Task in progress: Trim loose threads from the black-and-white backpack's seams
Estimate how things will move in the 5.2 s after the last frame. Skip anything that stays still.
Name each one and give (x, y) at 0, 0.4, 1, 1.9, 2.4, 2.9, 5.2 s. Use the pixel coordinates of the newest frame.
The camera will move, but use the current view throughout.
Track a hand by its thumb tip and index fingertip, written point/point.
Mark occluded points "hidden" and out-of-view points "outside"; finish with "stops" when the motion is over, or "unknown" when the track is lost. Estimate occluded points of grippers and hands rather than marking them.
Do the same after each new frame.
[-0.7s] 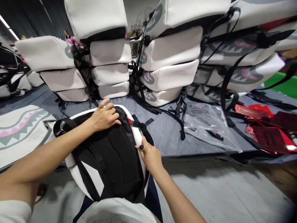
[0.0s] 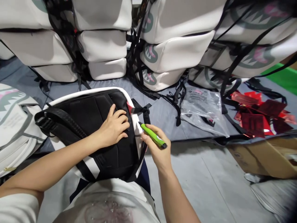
black-and-white backpack: (95, 133) (95, 131) (95, 129) (95, 129) (95, 129) (96, 130) (100, 158)
green thread trimmer: (153, 136) (148, 135) (146, 133) (146, 128) (146, 127) (144, 128) hidden
left hand: (128, 134)/(126, 127) (129, 134)/(125, 131) (129, 132)/(125, 131) (129, 133)/(125, 130) (128, 132)/(126, 129) (129, 132)/(125, 129) (99, 126)/(102, 105)
right hand: (143, 133)/(145, 127) (138, 129)/(139, 132) (135, 127)/(137, 131) (135, 124)/(136, 129) stops

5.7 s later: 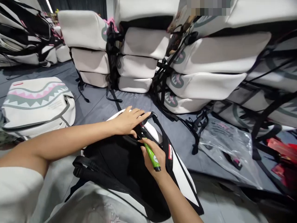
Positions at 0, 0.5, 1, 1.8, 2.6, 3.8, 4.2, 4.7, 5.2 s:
black-and-white backpack: (137, 166) (136, 162) (131, 155) (127, 154) (126, 152) (124, 151) (124, 150) (123, 150) (128, 153)
green thread trimmer: (151, 155) (154, 145) (150, 139) (146, 137) (148, 136) (144, 136) stops
left hand: (135, 134)/(149, 112) (137, 129)/(151, 113) (136, 127)/(146, 111) (136, 126)/(143, 111) (136, 125)/(143, 112) (137, 124)/(143, 112) (136, 124)/(143, 112) (136, 124)/(143, 112) (133, 125)/(143, 112)
right hand: (143, 147)/(140, 140) (147, 142)/(149, 133) (142, 136)/(138, 132) (142, 137)/(137, 132) (143, 136)/(136, 132) (140, 134)/(137, 132) (140, 135)/(137, 132) (140, 134)/(136, 132) (138, 134)/(135, 130)

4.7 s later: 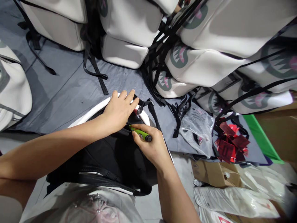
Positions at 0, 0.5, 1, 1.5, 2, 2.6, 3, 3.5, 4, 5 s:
black-and-white backpack: (112, 149) (118, 152) (123, 155) (128, 160) (126, 160) (122, 156) (125, 153) (123, 151) stops
green thread trimmer: (141, 133) (139, 133) (131, 134) (131, 132) (128, 132) (126, 126) (131, 128) (127, 126) stops
left hand: (128, 114)/(138, 99) (125, 116)/(138, 99) (111, 123)/(133, 90) (109, 117)/(132, 93) (105, 116)/(129, 91) (105, 113)/(125, 91) stops
right hand: (135, 131)/(130, 127) (132, 131)/(128, 125) (126, 131)/(123, 125) (125, 132)/(122, 125) (122, 131)/(117, 124) (119, 126)/(116, 120) (126, 130)/(122, 123) (127, 129)/(117, 122) (124, 128)/(117, 121) (124, 127)/(117, 120)

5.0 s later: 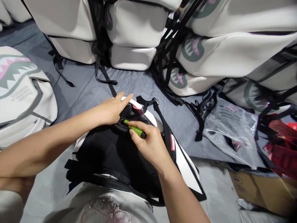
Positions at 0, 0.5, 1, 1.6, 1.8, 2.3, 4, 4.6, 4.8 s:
black-and-white backpack: (132, 154) (132, 153) (132, 153) (132, 153) (132, 152) (131, 157) (141, 143) (135, 144) (130, 146)
green thread trimmer: (135, 129) (134, 130) (133, 129) (134, 130) (134, 131) (134, 130) hidden hidden (249, 198)
small black-and-pink tag: (232, 144) (232, 144) (232, 144) (232, 144) (232, 144) (232, 144) hidden (231, 143) (231, 152)
right hand: (131, 129)/(124, 123) (130, 129)/(124, 123) (130, 130)/(124, 123) (129, 130)/(123, 123) (129, 129)/(124, 123) (130, 130)/(125, 122) (214, 125)/(218, 129) (236, 148)/(228, 145) (247, 158)/(240, 159)

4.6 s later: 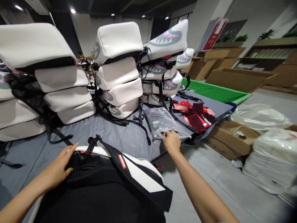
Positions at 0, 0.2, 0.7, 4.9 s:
black-and-white backpack: (100, 186) (95, 193) outside outside
green thread trimmer: hidden (187, 168) (101, 162) (140, 186)
small black-and-pink tag: (164, 134) (164, 141) (91, 160) hidden
left hand: (71, 166)/(78, 144) (71, 166)/(78, 144) (64, 175)/(72, 150) outside
right hand: (165, 136)/(163, 136) (166, 141)/(167, 143) (90, 165)/(90, 167) (133, 188)/(131, 185)

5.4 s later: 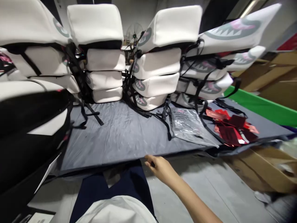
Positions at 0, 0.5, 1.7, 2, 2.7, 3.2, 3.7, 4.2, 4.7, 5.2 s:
green thread trimmer: (152, 164) (158, 161) (123, 142) (127, 152) (140, 181) (139, 182) (138, 182) (138, 178) (136, 177) (136, 175)
black-and-white backpack: (55, 151) (101, 151) (115, 153) (115, 153) (111, 153) (111, 152) (111, 150) (115, 149) stops
right hand: (148, 162)/(144, 161) (151, 157)/(148, 154) (105, 137)/(102, 130) (105, 136)/(106, 138) (131, 183)/(127, 180) (122, 171)/(116, 164) (134, 174)/(129, 169) (134, 171)/(129, 166) (130, 172)/(126, 174) (131, 168)/(127, 172)

